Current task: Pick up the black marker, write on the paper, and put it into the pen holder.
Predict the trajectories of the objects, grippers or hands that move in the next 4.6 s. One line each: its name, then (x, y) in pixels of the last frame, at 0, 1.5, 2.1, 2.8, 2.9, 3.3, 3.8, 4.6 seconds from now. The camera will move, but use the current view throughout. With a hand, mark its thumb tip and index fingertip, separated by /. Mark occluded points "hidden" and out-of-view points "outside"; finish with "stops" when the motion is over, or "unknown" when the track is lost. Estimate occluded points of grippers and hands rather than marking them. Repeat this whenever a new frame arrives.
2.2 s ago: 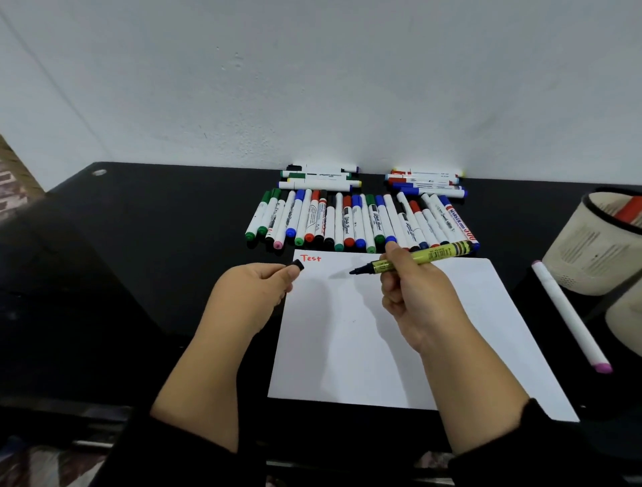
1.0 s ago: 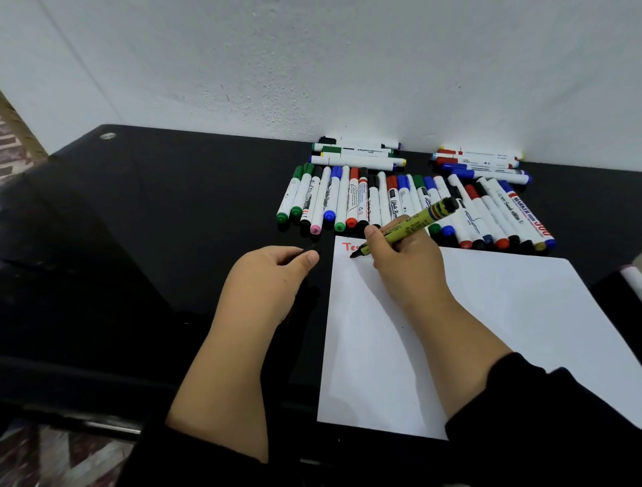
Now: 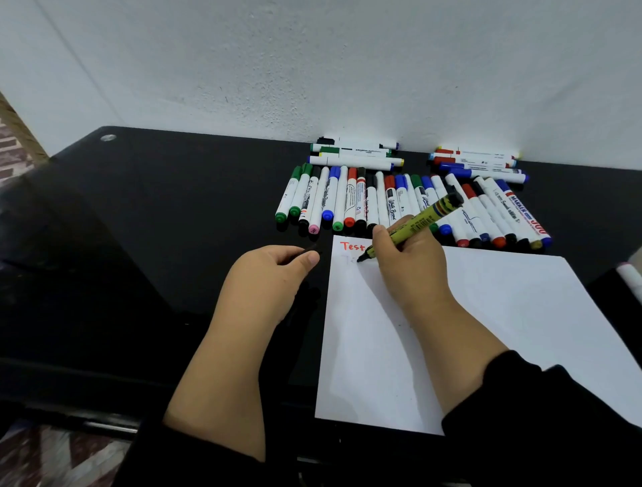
yellow-green barrel black marker: (413, 227) (457, 227) (507, 276) (476, 286) (472, 286) (465, 281) (459, 276) (482, 267)
black marker cap: hidden (330, 267) (397, 297) (394, 302) (391, 300) (392, 295) (389, 290) (433, 266)
left hand: (311, 248)/(306, 244) (325, 265)/(331, 270) (398, 298)/(403, 304) (400, 303)/(399, 311) (400, 302)/(396, 307) (400, 297)/(392, 301) (399, 289)/(394, 298) (461, 268)/(463, 267)
right hand: (378, 220)/(384, 242) (418, 220)/(420, 236) (452, 270)/(471, 285) (430, 309)/(439, 285) (448, 292)/(449, 284) (466, 281)/(462, 287) (461, 274)/(451, 280) (481, 264)/(464, 240)

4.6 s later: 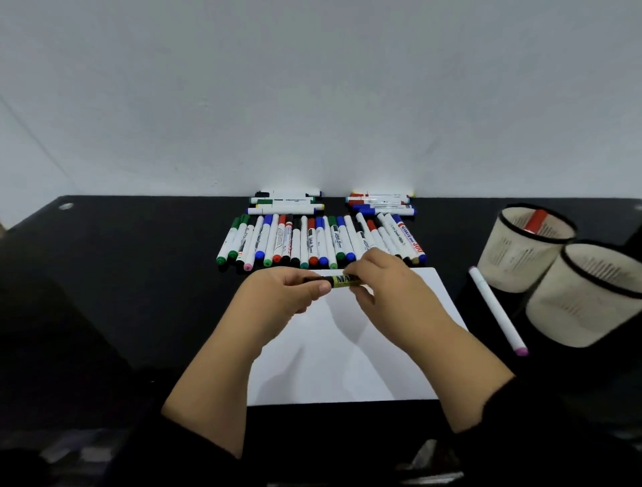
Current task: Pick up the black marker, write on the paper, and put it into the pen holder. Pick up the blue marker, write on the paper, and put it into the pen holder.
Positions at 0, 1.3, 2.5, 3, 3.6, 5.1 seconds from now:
yellow-green barrel black marker: (353, 279) (531, 207) (525, 219) stops
black marker cap: (321, 282) (534, 197) (528, 214) stops
blue marker with red band: (409, 237) (409, 237) (409, 237) (410, 234) (420, 227) (358, 297)
dark blue marker cap: (397, 218) (397, 218) (397, 218) (399, 217) (396, 209) (317, 319)
left hand: (329, 280)/(329, 279) (394, 293)/(376, 261) (397, 293)/(378, 260) (396, 293)/(377, 259) (392, 286)/(375, 259) (307, 305)/(317, 338)
right hand: (350, 277)/(341, 261) (522, 210)/(531, 200) (460, 208)/(457, 211) (422, 248)/(415, 236) (432, 241)/(426, 240) (339, 283)/(346, 303)

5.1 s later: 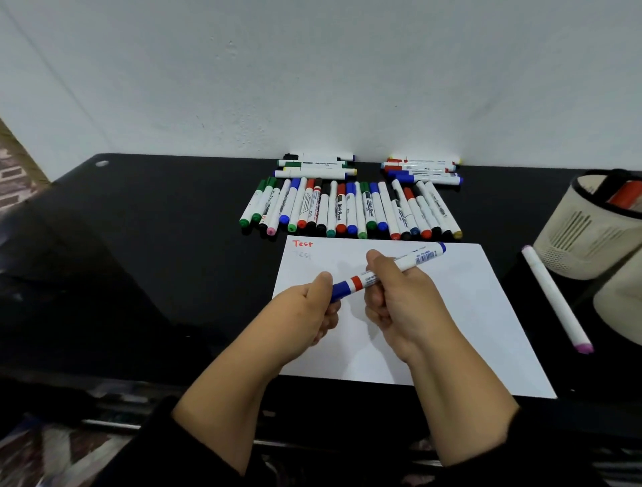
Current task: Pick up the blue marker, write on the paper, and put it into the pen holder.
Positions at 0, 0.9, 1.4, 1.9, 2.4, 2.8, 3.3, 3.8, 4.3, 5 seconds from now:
blue marker with red band: (386, 270) (385, 267) (432, 255) (416, 252) (346, 229) (335, 242) (343, 241) (348, 241) (352, 240) (346, 236)
dark blue marker cap: (339, 291) (342, 287) (322, 270) (289, 259) (264, 249) (261, 251) (262, 250) (264, 252) (264, 252) (271, 257)
left hand: (329, 275)/(338, 312) (332, 263)/(336, 304) (315, 256)/(322, 286) (279, 250)/(284, 257) (252, 243)/(255, 243) (252, 245)/(253, 247) (254, 244)/(254, 247) (254, 245)/(256, 248) (256, 245)/(256, 248) (262, 251)/(268, 247)
right hand: (366, 254)/(372, 275) (367, 252)/(368, 267) (413, 240)/(417, 254) (388, 232)/(377, 245) (319, 222)/(329, 235) (307, 232)/(319, 247) (317, 238)/(328, 247) (324, 238)/(333, 247) (331, 239)/(339, 245) (316, 224)/(335, 239)

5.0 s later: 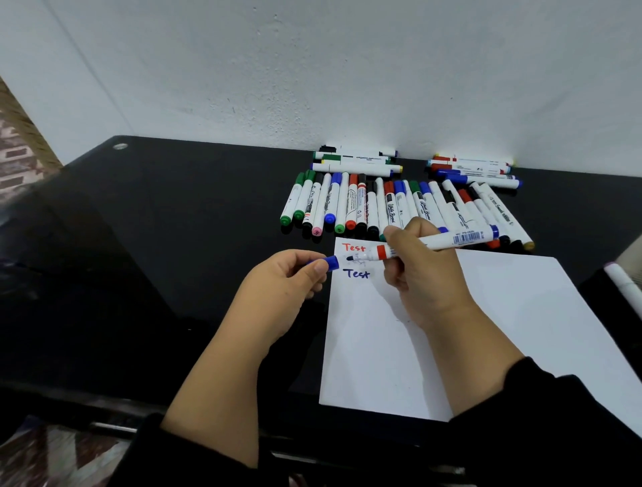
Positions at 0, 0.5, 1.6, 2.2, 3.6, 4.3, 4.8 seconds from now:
blue marker with red band: (425, 244) (409, 249) (395, 246) outside outside outside outside
dark blue marker cap: (330, 263) (345, 266) (348, 250) outside outside outside outside
left hand: (321, 256)/(330, 252) (340, 253)/(348, 253) (350, 241)/(353, 242) (533, 256)/(499, 229) (517, 292)/(480, 241) (524, 273)/(485, 238) (471, 211)/(451, 167)
right hand: (384, 227)/(413, 248) (363, 230)/(388, 254) (425, 238)/(426, 218) outside outside outside (525, 180)/(509, 163)

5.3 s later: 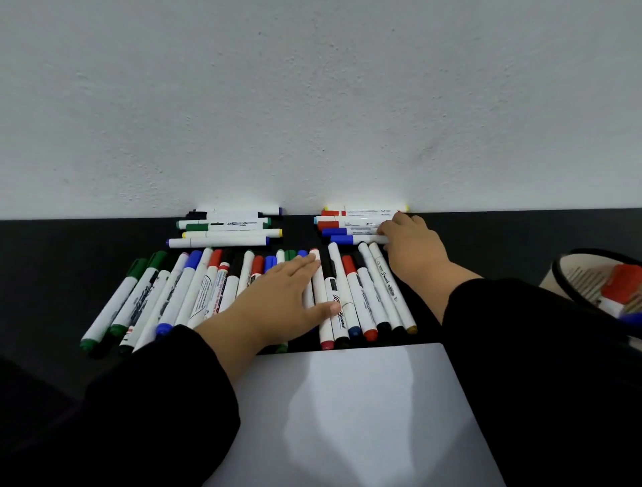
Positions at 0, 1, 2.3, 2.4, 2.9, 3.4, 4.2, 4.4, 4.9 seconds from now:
blue whiteboard marker: (363, 239) (326, 316) (228, 461) (225, 462) (223, 453) (218, 449) (219, 437) (209, 433) (193, 450)
bright blue marker cap: (342, 239) (296, 319) outside outside (166, 484) (166, 482) (80, 415) (87, 408) (78, 423)
left hand: (340, 300)/(322, 248) (277, 320)/(269, 288) outside outside (150, 485)/(154, 486) outside/(160, 467) (33, 440)/(67, 409) (49, 427)/(82, 408) (47, 438)/(71, 425)
right hand: (392, 240)/(382, 227) (374, 307)/(351, 279) (205, 420)/(196, 468) (201, 422)/(190, 466) (205, 407)/(196, 446) (200, 407)/(188, 447) (172, 407)/(182, 427) (166, 404)/(182, 441) (154, 420)/(169, 462)

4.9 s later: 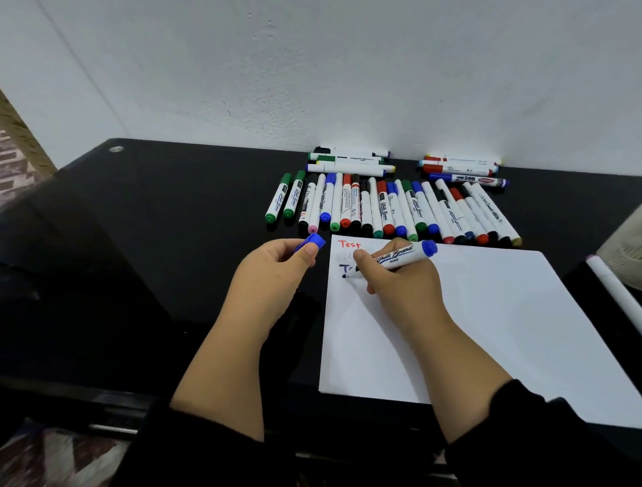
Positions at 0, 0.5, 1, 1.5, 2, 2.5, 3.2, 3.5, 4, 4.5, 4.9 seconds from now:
blue whiteboard marker: (393, 260) (394, 262) (400, 261) (404, 260) (412, 258) (435, 238) (422, 243) (429, 246) (421, 244) (432, 257) (637, 203)
bright blue marker cap: (314, 242) (319, 243) (319, 245) (319, 246) (322, 251) (348, 262) (371, 262) (379, 264) (379, 258) (402, 261) (634, 192)
left hand: (311, 239)/(316, 239) (317, 239)/(319, 239) (318, 242)/(321, 242) (318, 242)/(321, 243) (321, 248)/(324, 246) (349, 258)/(354, 255) (380, 261)/(382, 252) (386, 263)/(387, 253) (383, 256)/(381, 249) (412, 258)/(410, 256) (521, 286)/(475, 227)
right hand: (358, 248)/(371, 270) (359, 252)/(373, 270) (366, 252)/(381, 268) (378, 254)/(395, 270) (386, 256)/(402, 267) (395, 224)/(423, 243) (408, 230)/(412, 249) (411, 235)/(418, 251) (420, 227)/(452, 217) (430, 259)/(423, 236) (621, 202)/(611, 185)

